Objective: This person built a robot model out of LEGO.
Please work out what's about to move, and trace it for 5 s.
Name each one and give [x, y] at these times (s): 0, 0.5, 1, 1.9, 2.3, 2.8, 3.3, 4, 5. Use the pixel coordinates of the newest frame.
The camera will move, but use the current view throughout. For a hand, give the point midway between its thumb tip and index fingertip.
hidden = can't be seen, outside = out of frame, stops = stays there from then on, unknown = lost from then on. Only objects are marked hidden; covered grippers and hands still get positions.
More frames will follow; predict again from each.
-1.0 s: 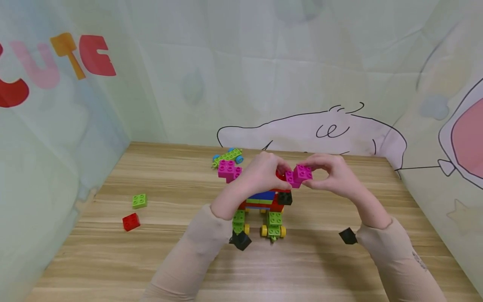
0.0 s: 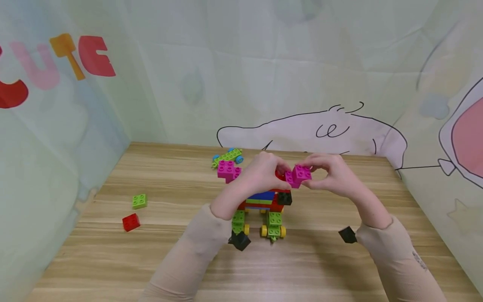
left hand: [282, 179] [282, 179] [282, 179] [282, 178] [282, 175] [282, 174] [260, 167] [171, 172] [128, 205]

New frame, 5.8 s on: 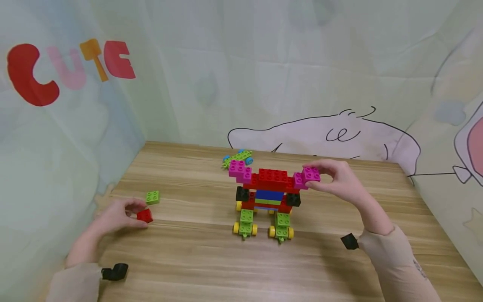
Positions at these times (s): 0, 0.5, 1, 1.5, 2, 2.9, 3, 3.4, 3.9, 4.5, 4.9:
red square brick: [144, 216] [144, 216] [156, 209] [193, 178] [232, 157] [273, 154] [275, 155] [277, 158] [278, 160] [276, 165] [276, 168]
left hand: [142, 215] [141, 217] [152, 209] [186, 178] [226, 159] [265, 153] [266, 153] [268, 155] [267, 158] [264, 165] [264, 167]
right hand: [295, 175] [295, 175] [294, 175] [295, 174] [296, 164] [274, 153] [273, 154] [269, 157] [270, 161] [268, 165] [268, 166]

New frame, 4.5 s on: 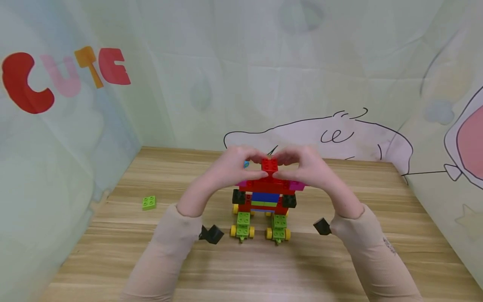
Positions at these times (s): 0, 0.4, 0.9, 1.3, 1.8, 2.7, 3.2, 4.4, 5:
left hand: [259, 167] [259, 169] [259, 171] [259, 172] [259, 173] [259, 174] [258, 175] [257, 174] [227, 156]

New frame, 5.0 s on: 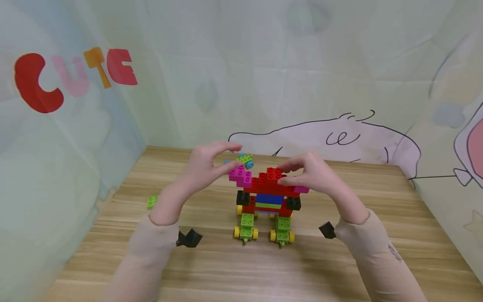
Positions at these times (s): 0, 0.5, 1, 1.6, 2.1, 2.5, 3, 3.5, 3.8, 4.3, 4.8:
lime green square brick: [152, 202] [152, 202] [152, 202] [152, 202] [154, 201] [155, 201] [155, 201] [166, 180] [182, 157] [222, 141] [264, 152]
left hand: [232, 157] [171, 151] [151, 170] [152, 192] [151, 199] [153, 201] [153, 201] [164, 178] [178, 157] [218, 142] [258, 153]
right hand: [268, 175] [269, 175] [268, 175] [269, 174] [269, 175] [269, 175] [268, 175] [269, 174] [268, 175] [269, 175] [271, 161]

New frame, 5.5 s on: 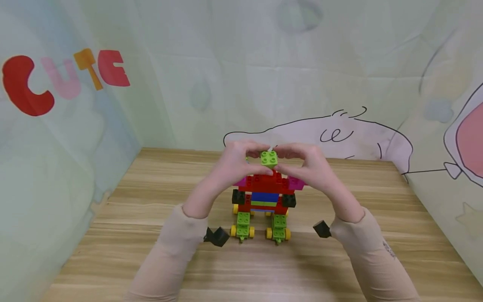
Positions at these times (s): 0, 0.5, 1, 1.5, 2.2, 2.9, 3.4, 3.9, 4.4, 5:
left hand: [263, 160] [261, 162] [260, 165] [260, 167] stops

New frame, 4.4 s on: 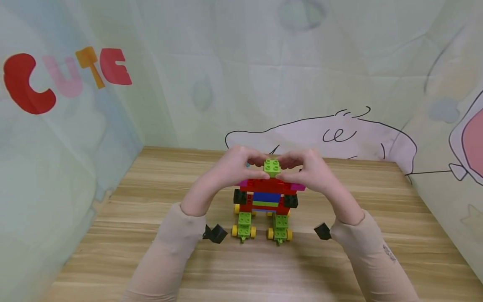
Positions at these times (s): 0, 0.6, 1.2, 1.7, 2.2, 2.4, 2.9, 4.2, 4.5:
lime green car base with blue wheels: [245, 163] [245, 163] [245, 163] [245, 163] [245, 163] [245, 163] [245, 163] [241, 149] [240, 148]
left hand: [262, 169] [261, 170] [258, 163] [227, 138] [223, 146] [223, 149] [225, 153] [230, 158] [230, 158]

